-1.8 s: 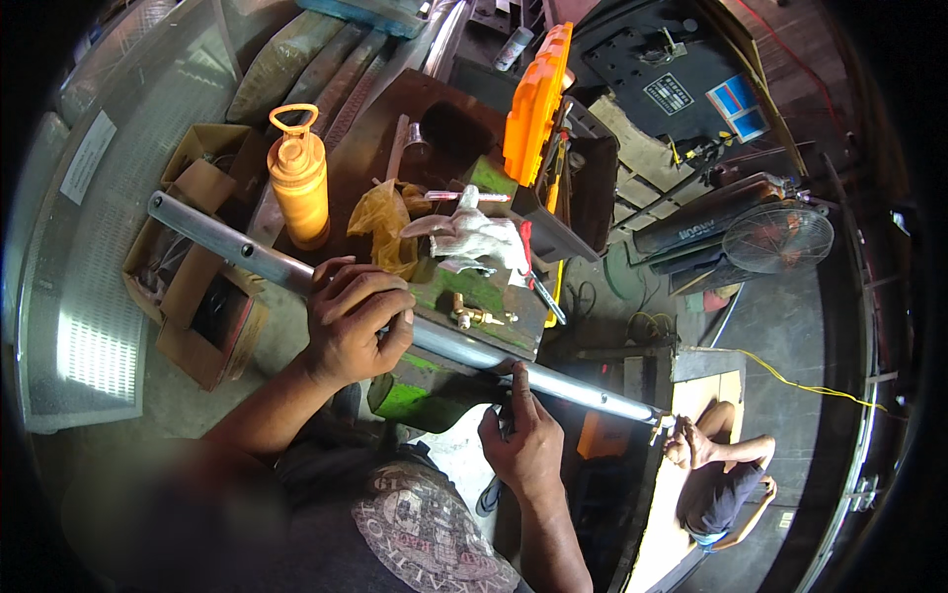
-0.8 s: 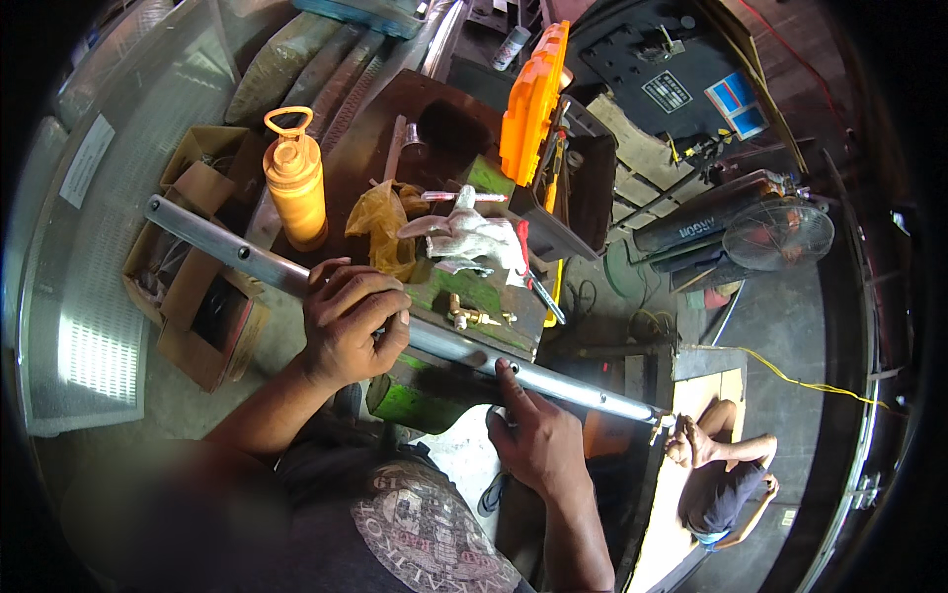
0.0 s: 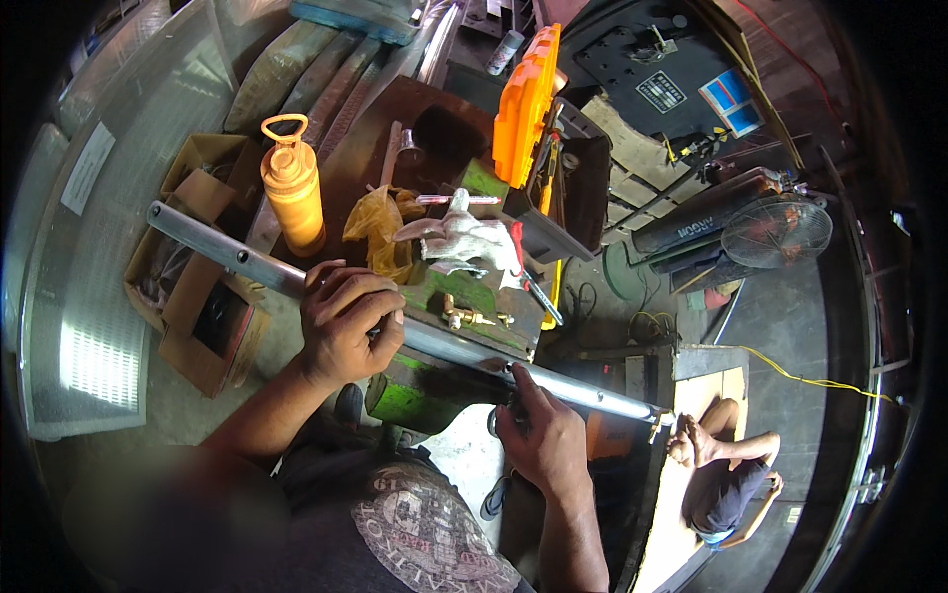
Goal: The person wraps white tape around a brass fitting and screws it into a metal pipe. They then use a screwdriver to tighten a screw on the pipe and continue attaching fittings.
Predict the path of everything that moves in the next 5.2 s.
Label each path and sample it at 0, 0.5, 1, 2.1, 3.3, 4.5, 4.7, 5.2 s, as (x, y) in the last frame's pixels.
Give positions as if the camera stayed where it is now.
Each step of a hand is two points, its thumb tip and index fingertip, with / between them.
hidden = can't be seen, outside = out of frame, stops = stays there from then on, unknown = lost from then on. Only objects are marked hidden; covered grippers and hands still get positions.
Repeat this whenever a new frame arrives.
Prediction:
left hand: (393, 312)/(397, 304) (395, 311)/(398, 305) (395, 313)/(398, 305) (364, 266)/(362, 248) (358, 268)/(358, 255) stops
right hand: (500, 412)/(516, 364) (522, 411)/(528, 383) (508, 404)/(513, 368) (488, 422)/(508, 373) (583, 422)/(596, 398) (572, 442)/(582, 426) (563, 452)/(571, 433) (511, 457)/(521, 433)

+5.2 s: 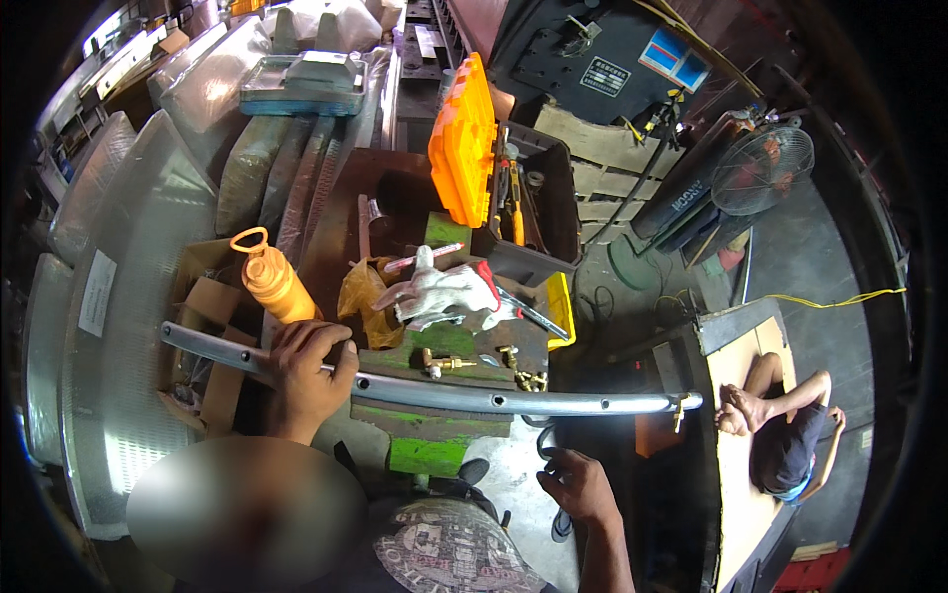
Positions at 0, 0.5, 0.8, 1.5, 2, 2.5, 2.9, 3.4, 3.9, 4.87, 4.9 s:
left hand: (349, 346)/(346, 334) (340, 343)/(339, 329) (332, 342)/(330, 328) (283, 327)/(283, 321) (284, 319)/(280, 311) (504, 229)/(502, 227) (477, 244)/(476, 235) (519, 213)/(517, 207) (500, 224)/(501, 208) (572, 187)/(564, 183) (589, 188)/(579, 182)
right hand: (539, 480)/(545, 455) (526, 484)/(530, 457) (526, 485)/(529, 461) (554, 430)/(548, 417) (572, 421)/(568, 399) (609, 474)/(616, 461) (600, 528)/(612, 515) (600, 525)/(611, 513) (585, 545)/(600, 532) (678, 494)/(692, 486) (702, 476)/(713, 468)

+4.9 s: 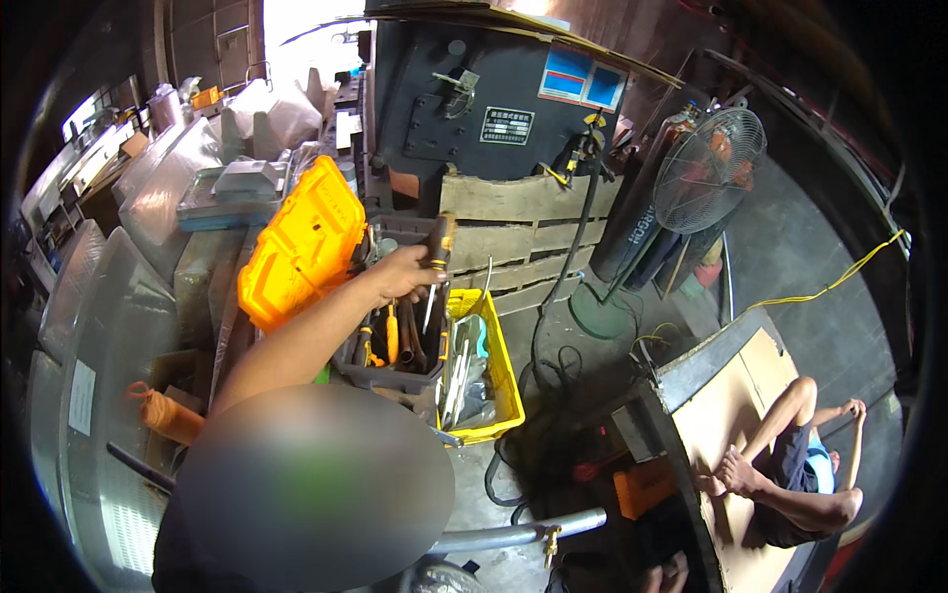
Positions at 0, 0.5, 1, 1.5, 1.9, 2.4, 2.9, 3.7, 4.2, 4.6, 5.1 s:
black and yellow screwdriver: (438, 262) (557, 507) (504, 491) (488, 522) (474, 542) (492, 501) (503, 536) (509, 539) (493, 545) (502, 528) (521, 515)
left hand: (440, 275)/(435, 268) (503, 558)/(519, 514) (258, 506)/(236, 468) (229, 524)/(218, 509) (252, 546)/(234, 525) (253, 545)/(233, 521) (253, 544)/(236, 521) stops
right hand: (645, 570)/(664, 556) (479, 557)/(467, 510) (447, 539)/(436, 510) (445, 539)/(424, 517) (439, 548)/(416, 525) (442, 533)/(434, 514) (438, 543)/(437, 529) (444, 534)/(442, 518) (439, 538)/(434, 524) (438, 537)/(441, 518) (456, 536)/(460, 517)

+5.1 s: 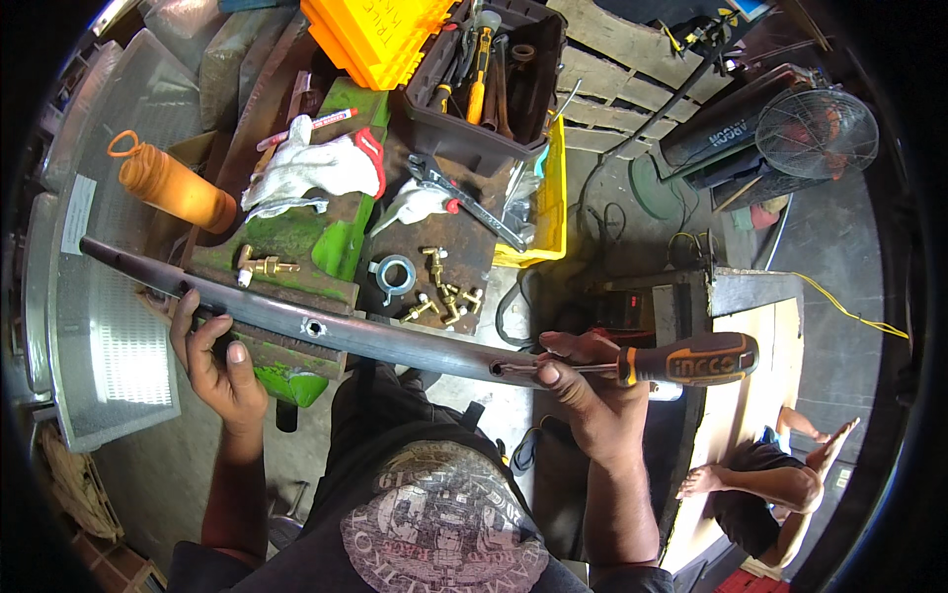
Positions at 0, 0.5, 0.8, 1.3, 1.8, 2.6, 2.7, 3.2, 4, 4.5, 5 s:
black and yellow screwdriver: (637, 365) (689, 364) (408, 423) (181, 320) (79, 320) (102, 330) (107, 333) (119, 310) (169, 321) (179, 306) (179, 302)
left hand: (229, 345)/(224, 320) (228, 351)/(210, 320) (400, 486)/(403, 392) (119, 320)/(192, 262) (65, 318)/(94, 303) (88, 309)/(112, 320) (94, 314)/(118, 323) (110, 298)/(120, 299) (172, 315)/(173, 319) (183, 306)/(182, 309) (183, 300)/(183, 302)
right hand: (542, 374)/(549, 347) (597, 399)/(590, 359) (415, 485)/(406, 442) (418, 455)/(351, 417) (199, 449)/(195, 434) (178, 475)/(127, 456) (183, 480)/(137, 461) (214, 439)/(190, 401) (225, 346)/(236, 296) (201, 339)/(229, 301) (183, 323)/(219, 295)

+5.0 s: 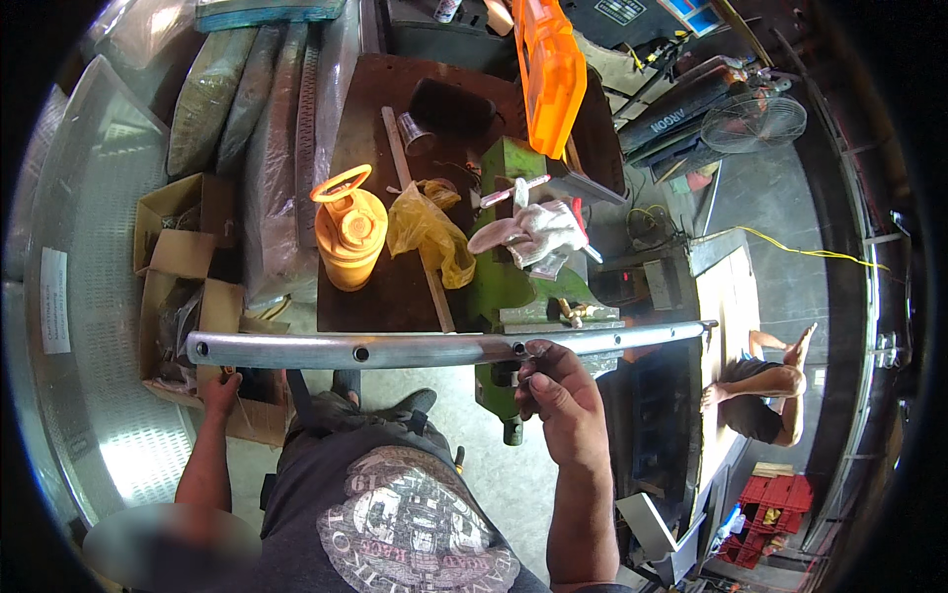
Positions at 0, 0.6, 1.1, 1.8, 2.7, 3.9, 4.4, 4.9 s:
black and yellow screwdriver: (230, 380) (226, 377) (227, 376) (228, 372) (223, 365) (224, 359) (79, 319) (216, 299)
left hand: (236, 375)/(231, 377) (235, 374)/(231, 377) (236, 373)/(231, 376) (238, 372)/(232, 374) (229, 365)/(227, 369) (232, 358)/(228, 360) (65, 328)/(76, 313) (169, 289)/(208, 277)
right hand: (529, 381)/(528, 347) (478, 402)/(528, 341) (479, 400)/(532, 338) (479, 401)/(529, 343) (457, 406)/(506, 339) (477, 404)/(514, 348) (443, 431)/(449, 374) (349, 445)/(343, 305)

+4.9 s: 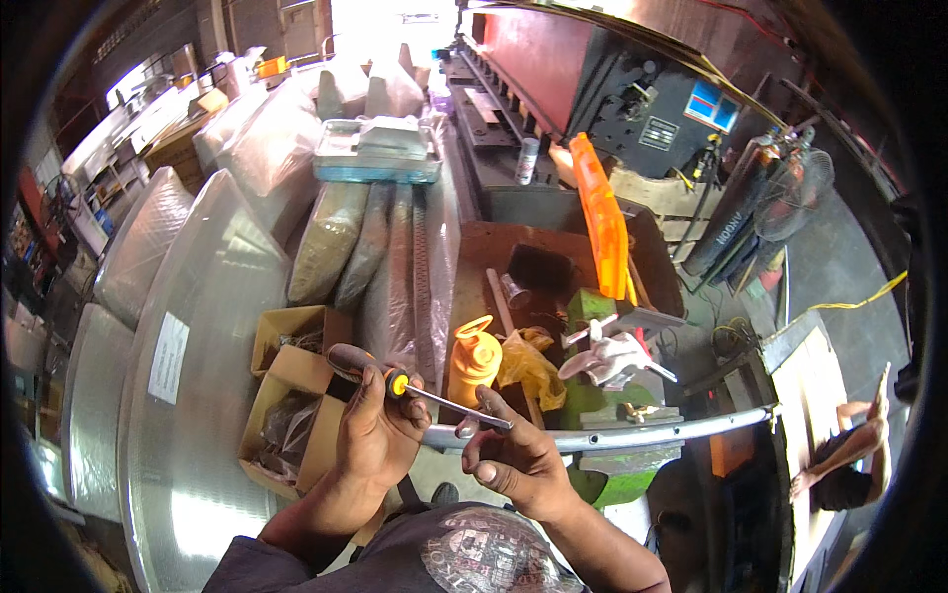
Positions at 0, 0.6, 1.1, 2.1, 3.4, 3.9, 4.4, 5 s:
black and yellow screwdriver: (393, 382) (453, 394) (463, 427) (328, 411) (340, 418) (346, 415) (343, 418) (353, 410)
left hand: (360, 370)/(389, 369) (424, 388)/(453, 381) (426, 414)/(458, 410) (306, 407)/(320, 387) (323, 415)/(337, 401) (330, 410)/(344, 399) (326, 415)/(338, 402) (334, 405)/(349, 394)
right hand: (469, 474)/(475, 394) (527, 418)/(522, 395) (560, 444)/(562, 426) (593, 480)/(607, 431) (576, 509)/(603, 453) (580, 495)/(600, 455) (576, 483)/(598, 441) (569, 495)/(590, 450)

